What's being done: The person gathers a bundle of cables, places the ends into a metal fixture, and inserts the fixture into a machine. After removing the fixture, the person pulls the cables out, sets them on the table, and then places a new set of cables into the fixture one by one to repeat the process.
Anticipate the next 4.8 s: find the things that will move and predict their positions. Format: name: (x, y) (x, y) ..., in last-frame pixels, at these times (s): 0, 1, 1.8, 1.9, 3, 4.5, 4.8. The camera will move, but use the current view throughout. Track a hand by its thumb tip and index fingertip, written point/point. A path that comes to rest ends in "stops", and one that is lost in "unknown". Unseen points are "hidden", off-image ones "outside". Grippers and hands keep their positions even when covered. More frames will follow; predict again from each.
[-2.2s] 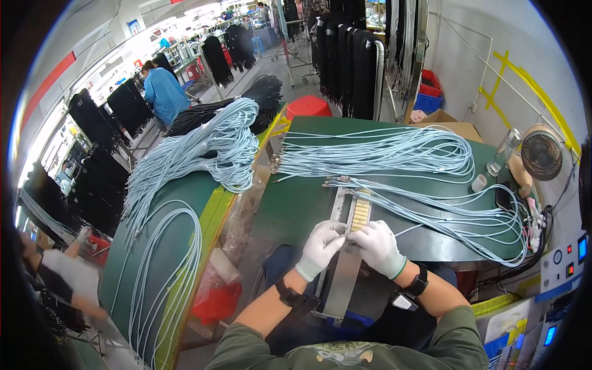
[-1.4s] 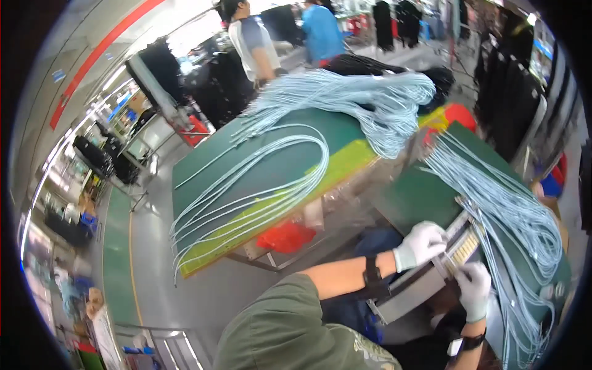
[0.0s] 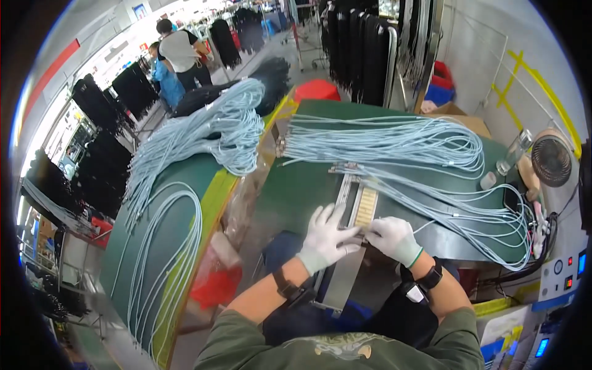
light blue cable: (422, 228) (378, 236) stops
light blue cable: hidden (375, 198) (419, 227) (423, 228) (358, 219) (427, 232) (433, 237)
left hand: (357, 247)/(359, 226) (352, 239)/(353, 227) (343, 226)/(341, 225) (340, 224)/(339, 223) (327, 211)/(326, 209) (351, 231)/(355, 219) (348, 237)/(353, 222)
right hand: (370, 235)/(372, 233) (395, 197)/(397, 195) (358, 230)/(361, 224) (360, 230)/(362, 224) (378, 221)/(379, 219) (374, 230)/(362, 225) (371, 237)/(360, 233)

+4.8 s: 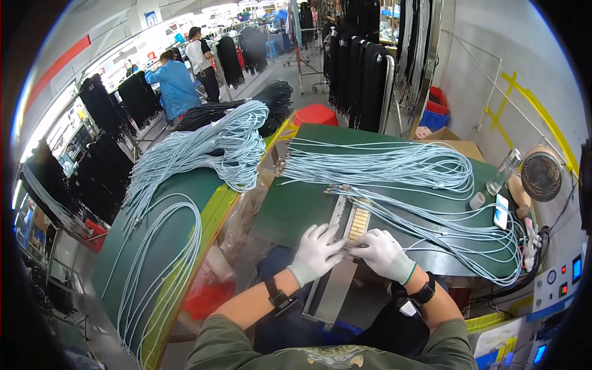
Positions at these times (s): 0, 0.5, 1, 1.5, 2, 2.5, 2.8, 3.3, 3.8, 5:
light blue cable: (418, 249) (412, 246) (414, 249) (372, 241) stops
light blue cable: hidden hidden hidden (369, 214) (348, 231) (358, 230) (358, 229) (357, 241) (373, 238) (373, 238)
light blue cable: hidden hidden hidden hidden hidden hidden hidden hidden (371, 205) (360, 225)
left hand: (342, 255)/(347, 242) (342, 261)/(348, 242) (342, 260)/(346, 248) (336, 231)/(333, 227) (337, 232)/(335, 230) (325, 225)/(327, 223) (326, 224)/(328, 222) (352, 251)/(354, 237) (351, 245)/(352, 235) (328, 222)/(329, 218)
right hand: (363, 256)/(353, 251) (364, 256)/(353, 252) (363, 255)/(356, 248) (383, 222)/(385, 220) (362, 243)/(363, 238) (372, 238)/(376, 238) (375, 238)/(377, 239) (370, 242)/(374, 242) (382, 213)/(384, 210) (373, 231)/(374, 230)

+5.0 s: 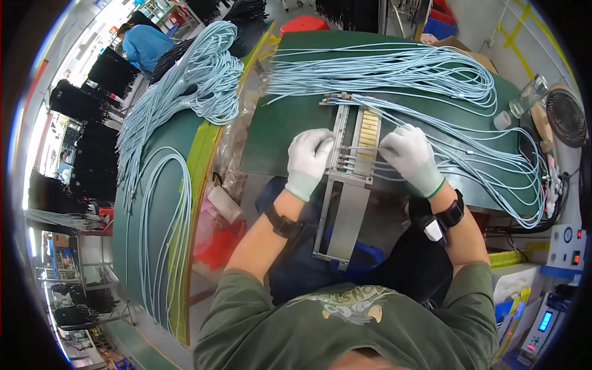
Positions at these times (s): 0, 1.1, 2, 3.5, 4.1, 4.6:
light blue cable: (368, 149) (365, 153) (391, 160) stops
light blue cable: hidden hidden (365, 151) (390, 153) stops
light blue cable: hidden hidden hidden (376, 106) (361, 142) (368, 140)
left hand: (329, 142)/(329, 137) (331, 145)/(333, 140) (346, 149)/(341, 146) (361, 158)/(361, 146) (345, 142)/(341, 136) (337, 135)/(334, 131)
right hand: (385, 150)/(387, 148) (381, 153)/(383, 150) (376, 157)/(378, 154) (390, 124)/(393, 122) (384, 148)/(385, 143) (383, 144)/(385, 142)

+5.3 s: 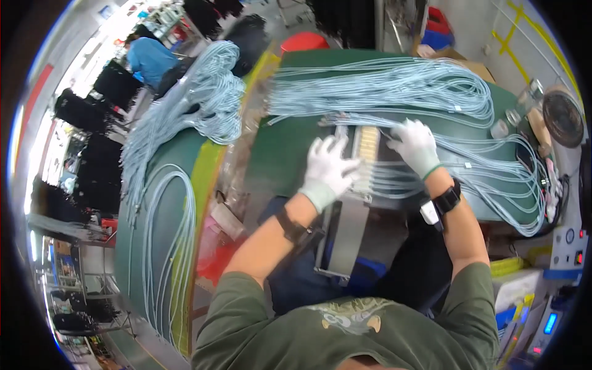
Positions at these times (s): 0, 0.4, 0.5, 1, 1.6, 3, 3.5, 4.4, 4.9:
light blue cable: (387, 133) (359, 151) (356, 156) (368, 150) (371, 154) (386, 159) stops
light blue cable: hidden hidden hidden hidden hidden (374, 145) (364, 154) (362, 153) (370, 148)
left hand: (358, 174)/(360, 158) (359, 158)/(353, 150) (356, 160)/(351, 153) (334, 147)/(335, 143) (357, 166)/(358, 152) (339, 142)/(338, 143) (349, 151)/(342, 155) (349, 151)/(346, 150) (335, 143)/(333, 141)
right hand: (392, 140)/(397, 137) (371, 156)/(373, 151) (367, 162)/(368, 157) (385, 150)/(385, 148) (382, 161)/(383, 158) (393, 149)/(393, 139) (365, 161)/(366, 152) (366, 160)/(366, 152) (382, 150)/(383, 147)

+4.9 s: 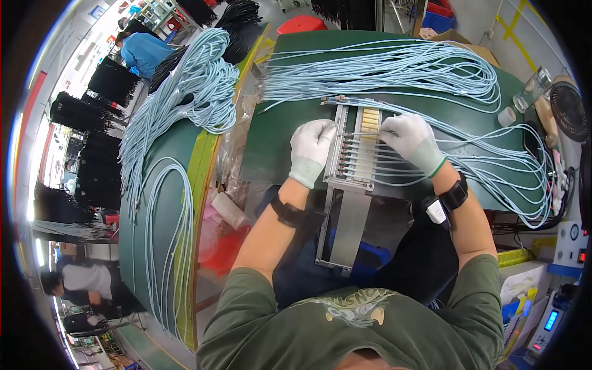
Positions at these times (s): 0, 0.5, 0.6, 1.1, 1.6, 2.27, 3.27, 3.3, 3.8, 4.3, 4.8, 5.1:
light blue cable: (369, 135) (385, 140) stops
light blue cable: hidden (377, 112) (379, 110) (367, 115) (365, 134) (348, 135) (368, 125) (370, 125) (370, 133) (388, 135) stops
light blue cable: hidden hidden hidden hidden hidden hidden hidden hidden hidden (376, 108) (363, 129) (373, 123)
left hand: (332, 128)/(331, 127) (369, 155)/(366, 140) (370, 153)/(369, 138) (352, 126)/(347, 122) (347, 126)/(342, 123) (362, 127)/(354, 129) (335, 123)/(332, 119) (335, 123)/(332, 119) (358, 140)/(358, 126) (347, 130)/(344, 122) (356, 132)/(352, 128) (340, 124)/(335, 120)
right hand: (383, 134)/(384, 131) (383, 133)/(386, 128) (389, 120)/(392, 115) (403, 116)/(404, 113) (401, 125)/(401, 119) (372, 129)/(374, 123) (391, 125)/(392, 123) (392, 126)/(392, 124) (385, 132)/(387, 129) (390, 114)/(393, 111) (363, 138)/(364, 130) (389, 131)/(390, 129)

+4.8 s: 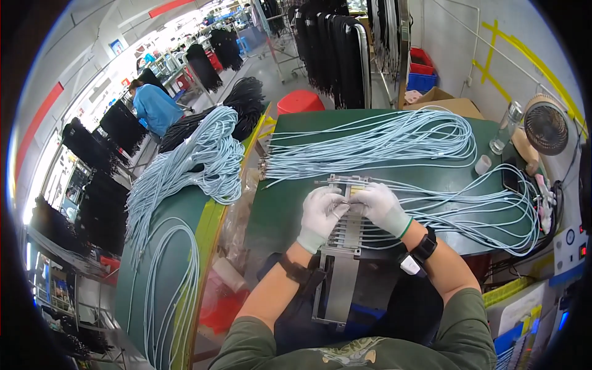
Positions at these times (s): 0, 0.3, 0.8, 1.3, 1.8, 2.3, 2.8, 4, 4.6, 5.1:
light blue cable: (350, 203) (357, 196) (356, 196) (354, 200) hidden hidden hidden hidden (362, 203) (362, 203)
light blue cable: hidden hidden (355, 181) (355, 181) (348, 184) (345, 197) (343, 193) (346, 194) (353, 195) (354, 195)
left hand: (344, 205)/(340, 202) (330, 199)/(326, 196) (325, 197)/(325, 193) (328, 198)/(327, 192) (331, 189)/(327, 191) (342, 199)/(337, 197) (338, 198)/(337, 200) (340, 198)/(339, 196) (326, 191)/(322, 189) (337, 197)/(336, 189)
right hand: (349, 210)/(350, 203) (372, 202)/(373, 199) (371, 197)/(373, 195) (371, 201)/(370, 200) (361, 195)/(359, 188) (346, 205)/(350, 199) (351, 200)/(349, 196) (350, 203)/(349, 197) (364, 197)/(365, 192) (365, 195)/(366, 193)

